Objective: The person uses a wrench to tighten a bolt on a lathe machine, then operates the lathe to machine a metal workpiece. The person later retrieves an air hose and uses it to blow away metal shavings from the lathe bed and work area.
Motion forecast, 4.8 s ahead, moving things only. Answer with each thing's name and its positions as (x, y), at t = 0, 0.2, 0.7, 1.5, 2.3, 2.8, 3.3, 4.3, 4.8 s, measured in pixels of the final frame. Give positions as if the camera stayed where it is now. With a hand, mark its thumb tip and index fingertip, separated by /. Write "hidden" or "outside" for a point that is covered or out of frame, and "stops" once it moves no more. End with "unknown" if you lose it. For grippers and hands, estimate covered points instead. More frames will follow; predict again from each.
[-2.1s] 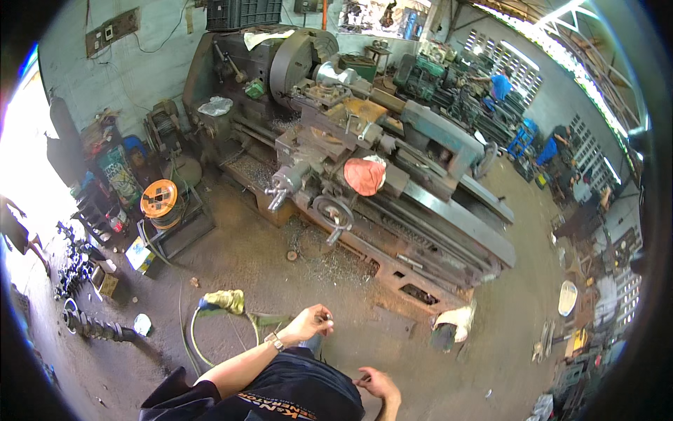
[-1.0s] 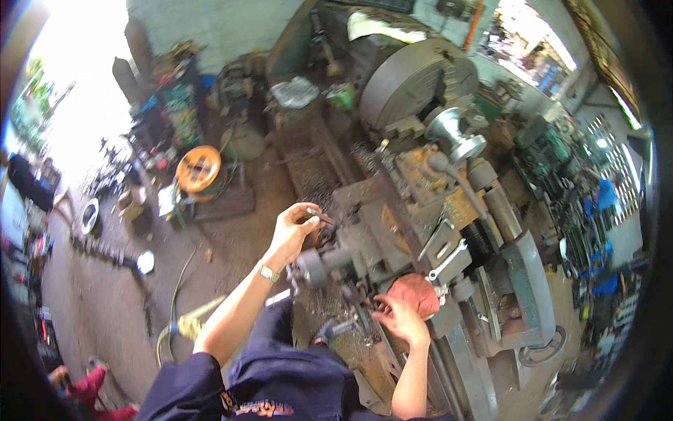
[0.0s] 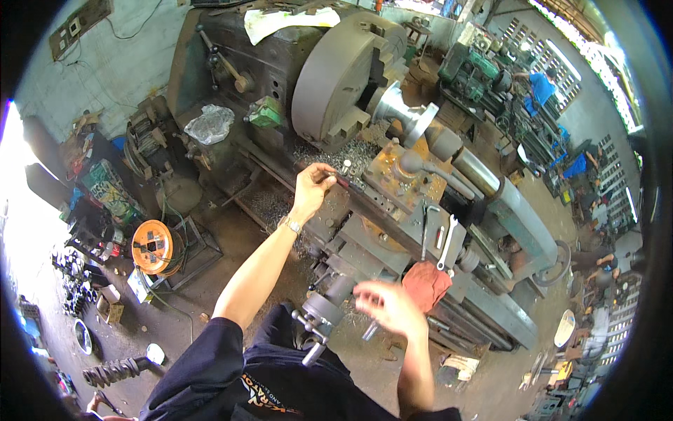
silver combination wrench: (447, 243) (447, 243) (447, 243) (460, 253) (338, 193) (346, 189) (337, 202) (342, 196) (360, 189)
left hand: (334, 180)/(334, 172) (336, 180)/(335, 171) (340, 187)/(340, 178) (338, 184)/(337, 176) (338, 192)/(337, 184) (339, 194)/(338, 185) (337, 194)/(334, 185) stops
right hand: (357, 304)/(359, 292) (355, 212)/(366, 211) (348, 174)/(358, 171) (445, 268)/(454, 259) (328, 216)/(342, 207) (339, 212)/(349, 206) (330, 221)/(339, 214) (333, 212)/(338, 208) (363, 206)/(358, 203)

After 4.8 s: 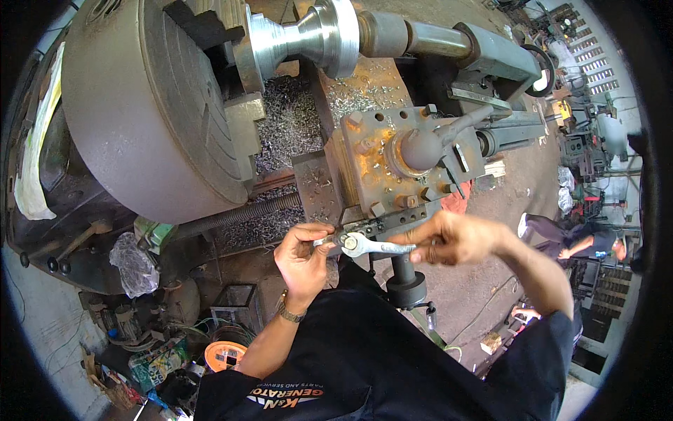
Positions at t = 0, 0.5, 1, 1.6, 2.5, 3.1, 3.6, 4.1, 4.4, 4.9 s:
silver combination wrench: (386, 247) (401, 243) (400, 233) (384, 234) (378, 231) (379, 231) (379, 231) (355, 275) (359, 270) (378, 260)
small metal lathe tool bit: (324, 241) (319, 232) (319, 227) (321, 225) (320, 223) (322, 222) (321, 221) (321, 229) (325, 230) (327, 229)
left hand: (333, 238)/(323, 236) (329, 232)/(316, 230) (326, 228)/(317, 225) (327, 226)/(317, 223) (327, 224)/(316, 221) (328, 224)/(317, 222) (326, 225)/(316, 222) (329, 229)/(318, 228) stops
right hand: (409, 263)/(384, 244) (422, 255)/(404, 236) (424, 242)/(407, 224) (408, 241)/(392, 225) (397, 244)/(386, 227) (400, 244)/(389, 225) (399, 243)/(398, 235) (362, 295)/(352, 310) (362, 290)/(352, 312) (384, 278)/(392, 299)

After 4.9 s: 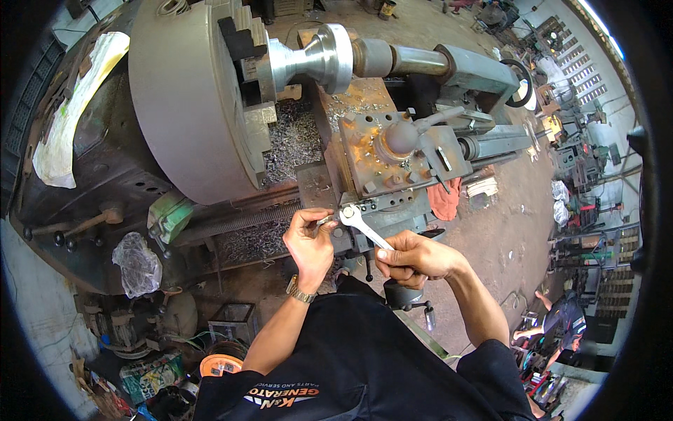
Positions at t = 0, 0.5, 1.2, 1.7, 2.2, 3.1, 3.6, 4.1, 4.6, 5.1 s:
silver combination wrench: (373, 236) (374, 234) (327, 244) (390, 239) (382, 215) (374, 223) stops
right hand: (379, 252)/(388, 273) (381, 249)/(391, 269) (318, 256)/(304, 273) (399, 252)/(394, 264) (391, 226)/(410, 230) (380, 234)/(398, 239) stops

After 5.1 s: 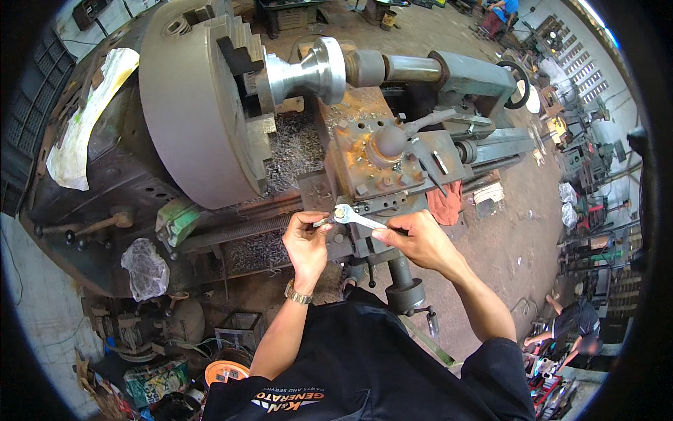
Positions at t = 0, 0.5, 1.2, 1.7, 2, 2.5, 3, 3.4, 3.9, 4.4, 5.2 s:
silver combination wrench: (369, 223) (369, 224) (369, 226) (370, 227) (367, 229) (355, 253) (335, 250) (363, 250) (370, 224) (370, 229) (371, 206)
right hand: (377, 234)/(395, 238) (376, 235)/(392, 239) (375, 238)/(391, 246) (379, 241)/(389, 259) (381, 236)/(389, 260) (367, 258)/(360, 288) (336, 260)/(315, 281) (369, 264)/(373, 290) (381, 227)/(401, 248) (381, 231)/(402, 252) (384, 211)/(404, 228)

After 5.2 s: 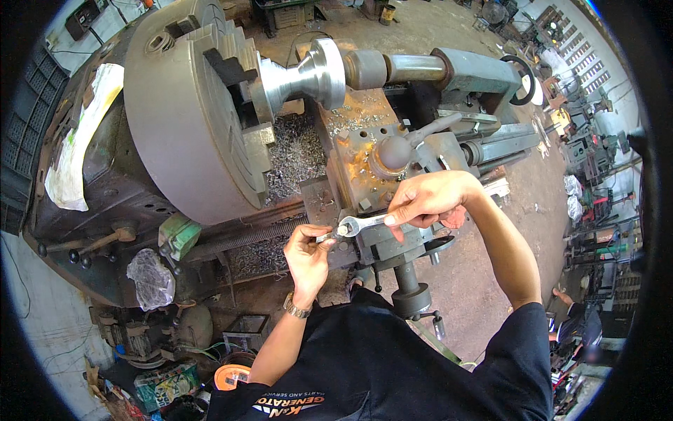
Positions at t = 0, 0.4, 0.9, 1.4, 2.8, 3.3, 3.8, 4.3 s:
right hand: (388, 227)/(409, 242) (381, 222)/(402, 208) (380, 215)/(417, 200) (379, 216)/(409, 203) (382, 212)/(413, 209) (386, 221)/(419, 223) (387, 220)/(419, 224) (388, 237)/(412, 243)

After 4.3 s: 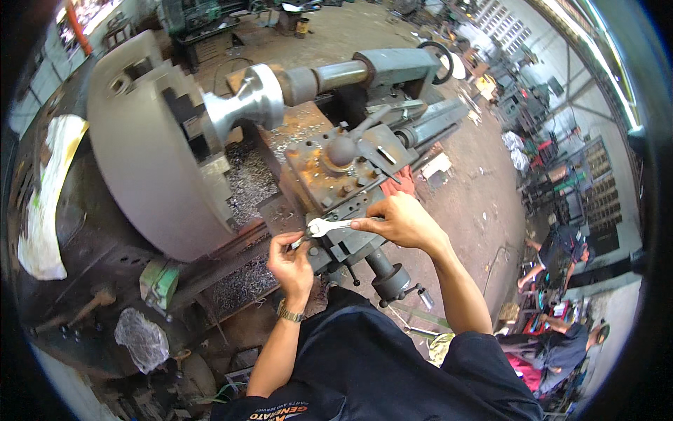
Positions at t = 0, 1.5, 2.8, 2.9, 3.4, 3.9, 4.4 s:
silver combination wrench: (340, 224) (396, 151) stops
L-shaped hex key: hidden hidden (338, 208) (339, 209) (345, 230) (333, 238) (345, 239)
small metal lathe tool bit: (299, 242) (273, 235) (293, 237) (294, 237) (296, 241) (300, 247) (291, 244)
left hand: (310, 240)/(298, 238) (284, 240)/(275, 237) (300, 237)/(292, 236) (301, 237)/(293, 235) (303, 239)/(293, 238) (307, 243)/(298, 243) (301, 241)/(291, 241)
right hand: (355, 225)/(376, 226) (371, 175)/(370, 170) (363, 208)/(363, 203) (364, 213)/(365, 207) (363, 245)/(369, 262) (337, 242)/(338, 273) (356, 257)/(358, 242)

